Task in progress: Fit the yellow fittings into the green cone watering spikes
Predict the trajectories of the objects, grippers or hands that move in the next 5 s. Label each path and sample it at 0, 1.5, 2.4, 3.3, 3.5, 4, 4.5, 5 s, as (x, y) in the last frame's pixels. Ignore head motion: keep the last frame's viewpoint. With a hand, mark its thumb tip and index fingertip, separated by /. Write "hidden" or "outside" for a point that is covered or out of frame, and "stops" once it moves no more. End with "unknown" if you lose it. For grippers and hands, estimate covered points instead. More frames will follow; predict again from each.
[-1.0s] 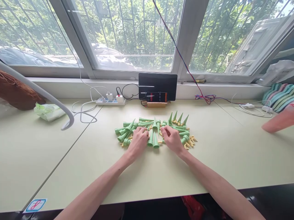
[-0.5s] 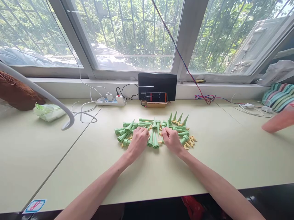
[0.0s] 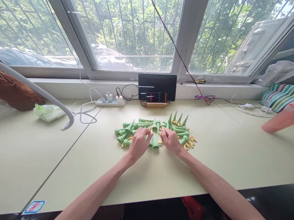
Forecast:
green cone watering spike: (155, 141) (155, 141) (155, 143) (156, 142) (156, 142) (155, 141) (146, 124) (146, 124)
left hand: (152, 134)/(151, 136) (154, 136)/(154, 135) (160, 145)/(159, 143) (162, 147)/(160, 140) (160, 147)/(160, 140) (158, 144)/(160, 137) (152, 132)/(152, 125) (153, 134)/(153, 125)
right hand: (162, 130)/(164, 138) (163, 128)/(162, 129) (162, 129)/(161, 129) stops

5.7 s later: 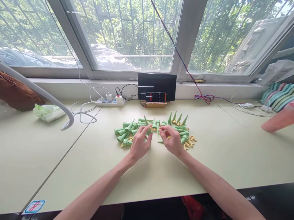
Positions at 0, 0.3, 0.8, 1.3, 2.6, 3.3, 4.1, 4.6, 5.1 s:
small yellow fitting: (159, 128) (159, 129) (156, 131) (156, 131) (156, 133) stops
left hand: (152, 134)/(154, 125) (153, 135)/(154, 125) (153, 136)/(157, 128) (154, 137)/(156, 128) (154, 138)/(157, 129) stops
right hand: (161, 131)/(159, 131) (160, 131)/(158, 131) (158, 133)/(156, 132) (158, 134)/(156, 132) (156, 135)/(155, 134) (156, 134)/(156, 135) (156, 134)/(156, 136) (156, 135)/(158, 141) (156, 135)/(155, 135)

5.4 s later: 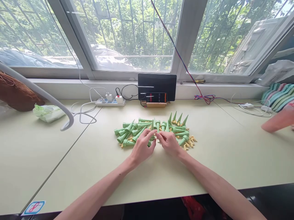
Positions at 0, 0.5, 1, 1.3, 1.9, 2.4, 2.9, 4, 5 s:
right hand: (157, 134)/(160, 142) (156, 136)/(155, 135) (156, 135)/(157, 138) (156, 136)/(156, 138) (156, 135)/(160, 142) (156, 135)/(161, 143) (155, 135)/(158, 141) (156, 136)/(162, 142) (157, 135)/(156, 136)

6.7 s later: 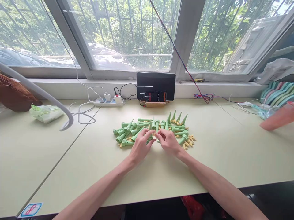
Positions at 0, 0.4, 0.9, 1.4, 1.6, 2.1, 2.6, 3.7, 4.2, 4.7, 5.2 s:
green cone watering spike: (150, 126) (150, 127) (156, 138) (158, 139) (158, 140) (158, 140) (174, 122) hidden hidden (189, 123) (189, 121)
small yellow fitting: (154, 134) (155, 135) (159, 142) (159, 143) (158, 144) (158, 143) hidden hidden hidden hidden (187, 126)
left hand: (154, 138)/(157, 132) (155, 138)/(156, 127) (156, 145)/(157, 127) (159, 146)/(160, 129) (160, 147)/(161, 130) (161, 146)/(160, 129) (158, 142)/(157, 128) (158, 142)/(159, 142) (158, 142)/(159, 144) (153, 137)/(154, 134) (154, 143)/(153, 142)
right hand: (156, 133)/(157, 139) (157, 132)/(161, 141) (159, 130)/(159, 134) (159, 130)/(162, 136) (159, 130)/(160, 135) (159, 130)/(160, 135) (179, 118)/(179, 122) (191, 117)/(190, 119) (190, 118)/(190, 120) (191, 114)/(191, 114) (162, 130)/(160, 131)

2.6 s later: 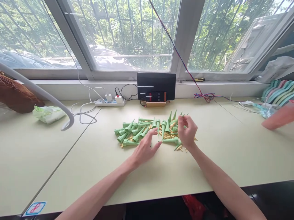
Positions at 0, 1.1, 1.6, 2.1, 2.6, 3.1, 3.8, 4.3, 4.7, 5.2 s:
green cone watering spike: (175, 122) hidden hidden (190, 122) stops
green cone watering spike: hidden hidden hidden (149, 138) (153, 140) (151, 135) (154, 133) (155, 133) (153, 130) (152, 129)
small yellow fitting: hidden hidden hidden hidden hidden (161, 130) (161, 133) (159, 135) stops
left hand: (159, 142)/(158, 128) (159, 142)/(160, 142) (159, 142)/(160, 143) (154, 137)/(154, 134) (155, 142)/(154, 142) (153, 136)/(152, 133) (154, 137)/(154, 133) (154, 138)/(154, 135) (153, 136)/(153, 128) (154, 136)/(153, 125)
right hand: (180, 118)/(179, 122) (191, 116)/(190, 118) (191, 117)/(191, 119) (192, 113)/(192, 113) (163, 130)/(161, 131) (162, 132)/(160, 130) (162, 134)/(161, 135) (161, 135)/(160, 136) (160, 136)/(157, 134) (160, 136)/(157, 135)

